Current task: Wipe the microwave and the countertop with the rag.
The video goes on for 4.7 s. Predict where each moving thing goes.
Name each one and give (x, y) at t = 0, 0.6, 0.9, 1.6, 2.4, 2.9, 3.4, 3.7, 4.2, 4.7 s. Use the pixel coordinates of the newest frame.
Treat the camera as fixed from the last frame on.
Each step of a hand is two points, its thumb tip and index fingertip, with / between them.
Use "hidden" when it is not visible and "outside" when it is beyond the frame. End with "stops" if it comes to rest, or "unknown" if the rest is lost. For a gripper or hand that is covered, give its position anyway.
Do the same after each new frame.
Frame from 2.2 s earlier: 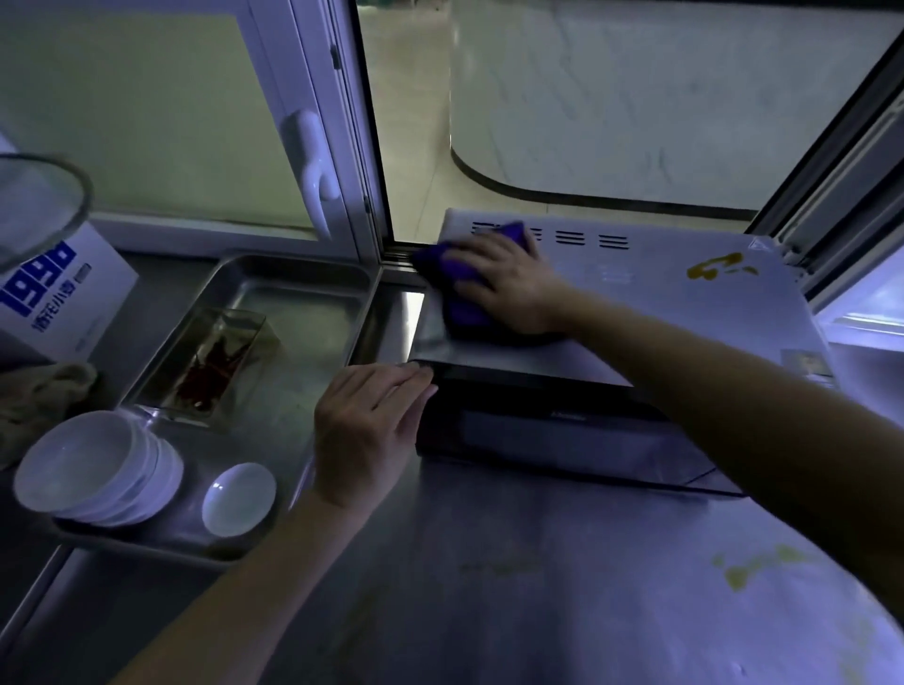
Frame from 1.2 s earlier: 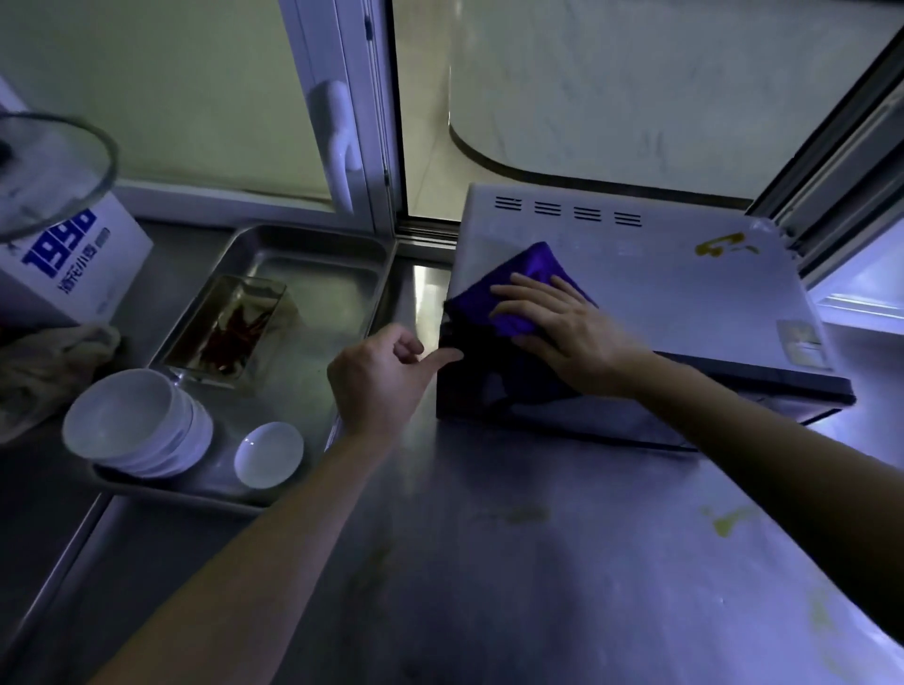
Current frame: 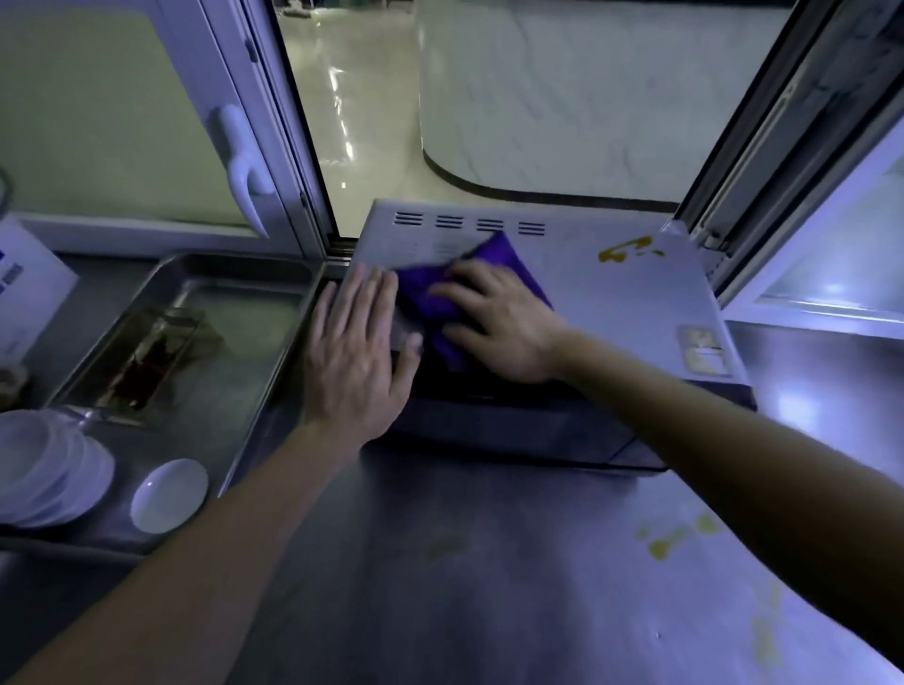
purple rag: (470, 297) (490, 327) (552, 234) (570, 255) (636, 246) (630, 242) (641, 248) (582, 350) (393, 342) (421, 221)
left hand: (410, 326)/(382, 272) (415, 330)/(387, 279) (420, 332)/(389, 282) (475, 289)/(452, 255) (477, 294)/(453, 263) (474, 296)/(452, 264) (476, 295)/(453, 265) (475, 291)/(456, 266) (307, 300)/(309, 293) (337, 299)/(337, 268)
right hand: (447, 324)/(438, 289) (485, 354)/(479, 310) (547, 215)/(549, 195) (559, 244)/(563, 223) (650, 228)/(659, 213) (637, 222)/(641, 207) (635, 232)/(643, 212) (579, 350)/(568, 315) (387, 345)/(388, 312) (430, 211)/(431, 189)

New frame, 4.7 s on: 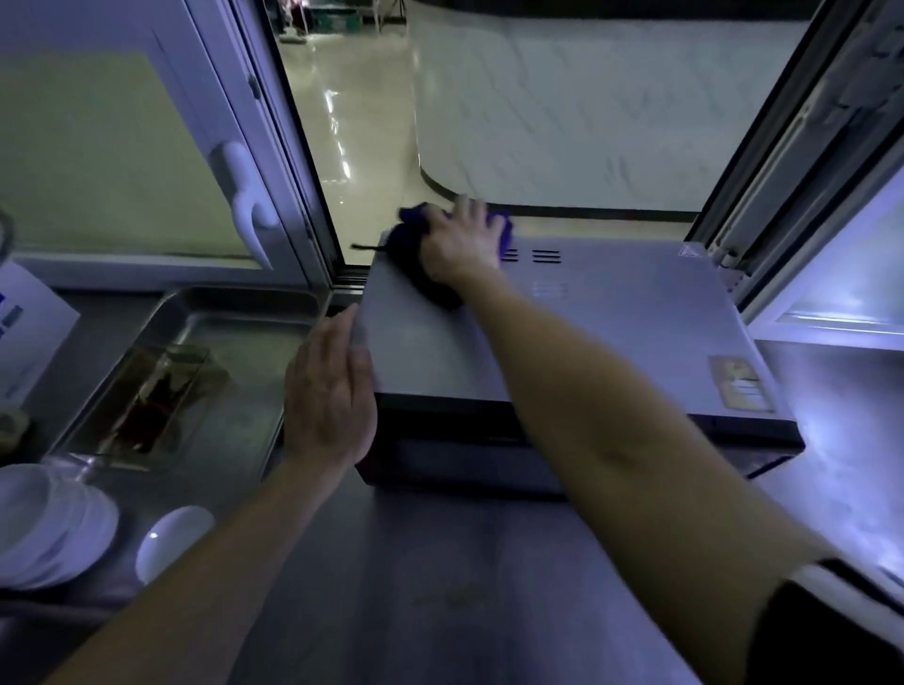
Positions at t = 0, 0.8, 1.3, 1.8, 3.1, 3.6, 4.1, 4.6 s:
purple rag: (431, 251) (369, 300) (403, 317) (480, 352) (685, 356) (607, 332) (626, 331) (759, 407)
left hand: (350, 341)/(348, 307) (313, 406)/(318, 395) (300, 433)/(295, 410) (340, 445)/(346, 424) (612, 360)/(567, 309) (605, 366)/(565, 297) (606, 370)/(568, 300) (729, 346)/(675, 301)
right hand: (440, 242)/(440, 218) (353, 298)/(354, 273) (388, 324)/(395, 288) (462, 364)/(488, 344) (679, 343)/(697, 326) (595, 342)/(581, 309) (617, 343)/(601, 311) (764, 399)/(762, 370)

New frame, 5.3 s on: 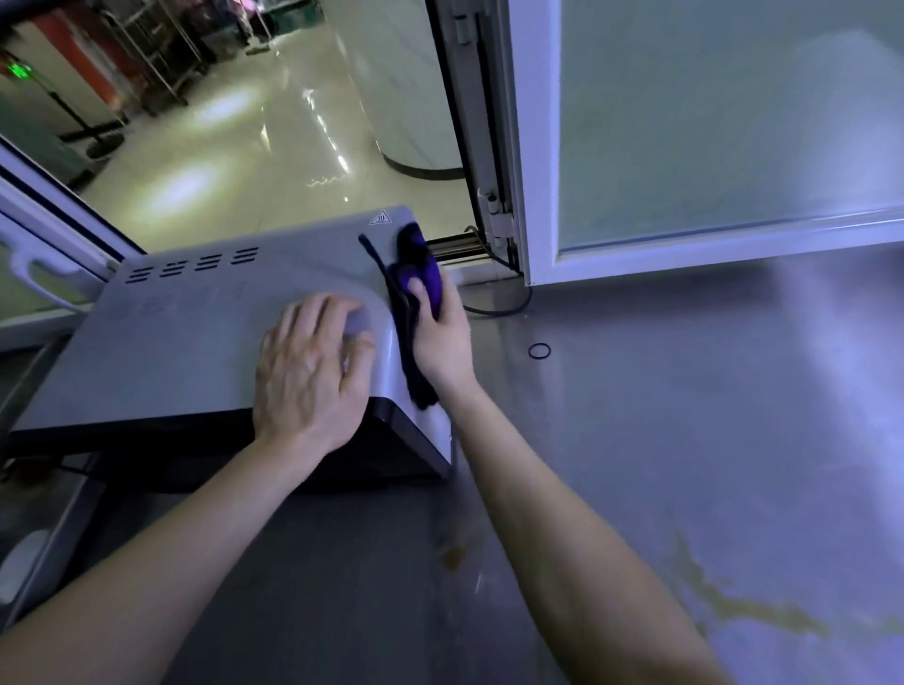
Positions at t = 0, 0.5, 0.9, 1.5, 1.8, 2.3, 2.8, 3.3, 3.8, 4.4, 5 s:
purple rag: (415, 297) (397, 256) (443, 398) (433, 299) (414, 394) (418, 372) (424, 359) (452, 385) (449, 321) (420, 417) (451, 377)
left hand: (357, 337)/(352, 321) (364, 344)/(362, 306) (365, 346)/(364, 308) (358, 343)/(362, 306) (359, 347)/(363, 307) (346, 333)/(364, 302) (344, 323)/(365, 301) (343, 327)/(364, 303) (347, 325)/(363, 301) stops
right hand: (413, 283)/(412, 267) (401, 245)/(402, 225) (437, 384)/(438, 367) (433, 281)/(433, 264) (414, 382)/(410, 341) (407, 342)/(403, 327) (422, 327)/(422, 314) (451, 371)/(458, 357) (450, 326)/(453, 297) (427, 436)/(412, 391) (455, 380)/(449, 348)

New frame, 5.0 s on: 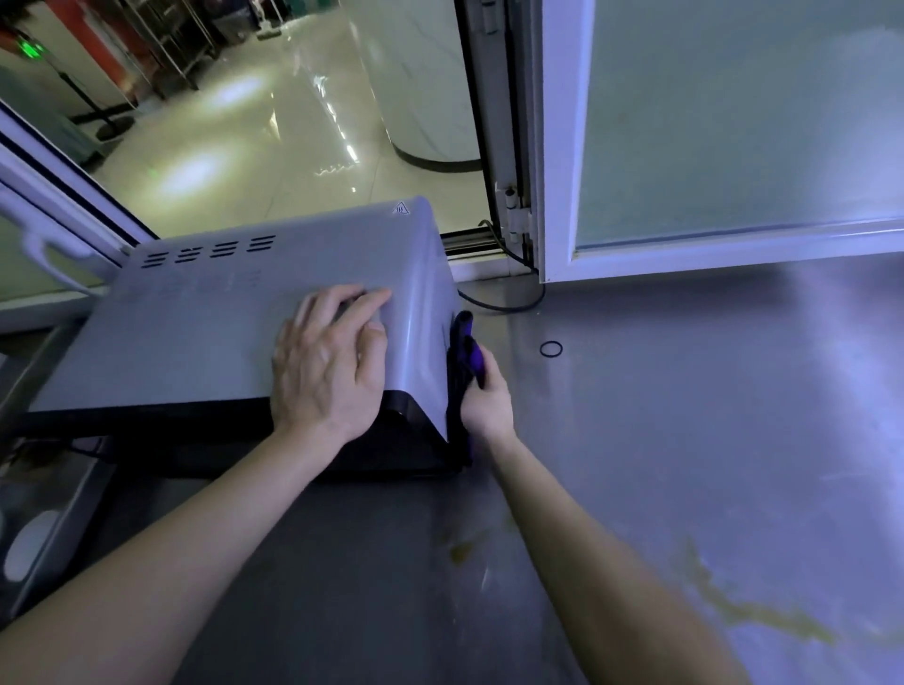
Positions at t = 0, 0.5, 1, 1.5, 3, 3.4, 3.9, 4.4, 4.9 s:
purple rag: (463, 370) (377, 214) (176, 243) (192, 245) (387, 281) (396, 409) (133, 554) (14, 644) (86, 637)
left hand: (368, 321)/(382, 296) (298, 314)/(309, 294) (116, 339)/(132, 327) (119, 357)/(132, 332) (231, 340)/(239, 326) (284, 402)/(304, 341) outside/(8, 490) outside/(33, 534) (67, 630)/(107, 572)
right hand: (467, 374)/(462, 341) (388, 216)/(381, 194) (142, 253)/(145, 232) (169, 245)/(174, 227) (402, 303)/(383, 272) (425, 373)/(387, 340) (206, 446)/(161, 397) (3, 623)/(38, 608) (128, 611)/(130, 608)

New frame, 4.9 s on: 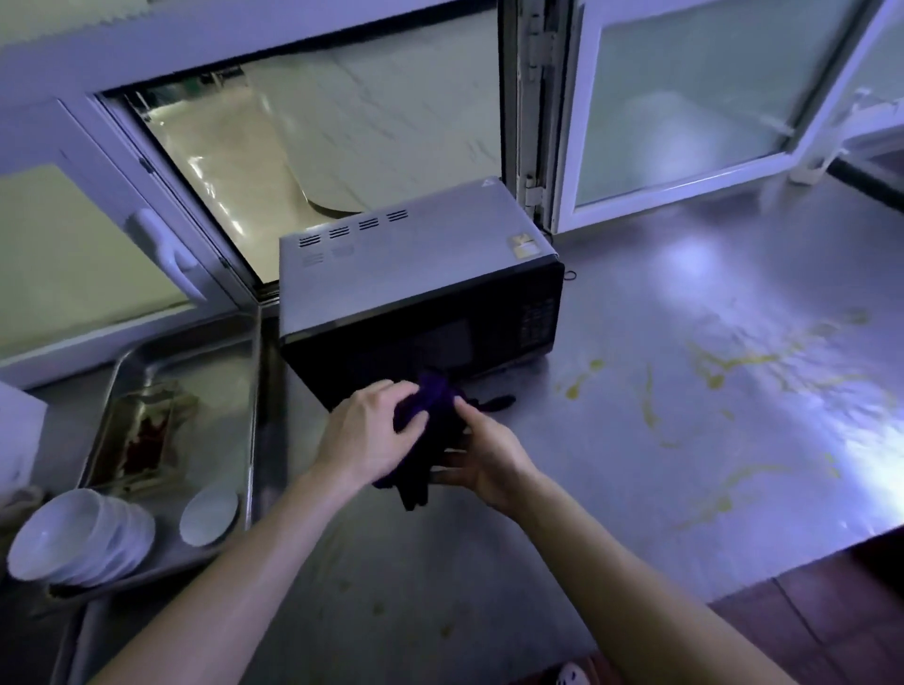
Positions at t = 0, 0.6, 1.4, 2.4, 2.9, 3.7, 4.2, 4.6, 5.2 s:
purple rag: (421, 431) (457, 404) (513, 312) (496, 291) (557, 312) (524, 349) (538, 339) (497, 317) (466, 304)
left hand: (425, 412)/(419, 391) (417, 351)/(434, 333) (440, 307)/(467, 278) (436, 306)/(466, 278) (435, 307)/(466, 278) (436, 306)/(467, 277) (436, 306)/(466, 280) (431, 303)/(455, 282) (362, 322)/(390, 298)
right hand: (451, 399)/(430, 420) (469, 391)/(478, 390) (500, 300)/(530, 305) (491, 307)/(516, 284) (545, 331)/(574, 314) (507, 361)/(538, 350) (525, 356)/(555, 345) (486, 325)/(518, 311) (452, 318)/(487, 297)

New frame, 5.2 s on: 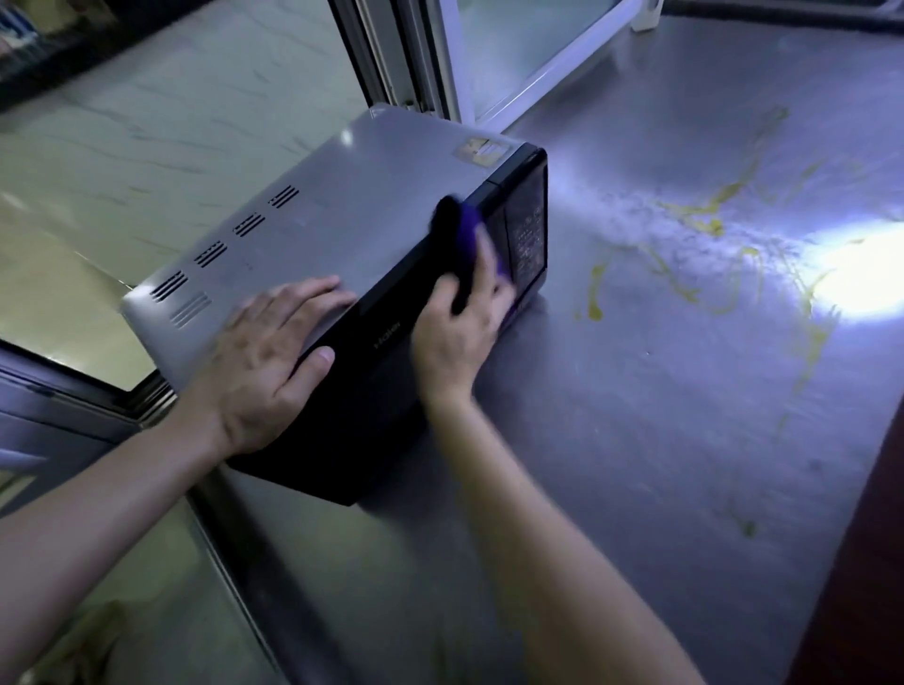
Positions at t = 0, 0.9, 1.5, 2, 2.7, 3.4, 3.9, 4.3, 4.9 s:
purple rag: (459, 251) (498, 292) (461, 361) (463, 363) (479, 333) (262, 435) (250, 457) (281, 475) (308, 523)
left hand: (328, 350)/(347, 298) (323, 350)/(350, 298) (324, 350)/(349, 297) (326, 353)/(349, 299) (324, 341)/(349, 296) (222, 393)/(249, 342) stops
right hand: (450, 280)/(481, 229) (478, 323)/(503, 275) (444, 388)/(470, 350) (455, 382)/(482, 352) (472, 348)/(494, 327) (258, 450)/(272, 399) (247, 479)/(247, 424) (286, 504)/(282, 453) (307, 529)/(335, 482)

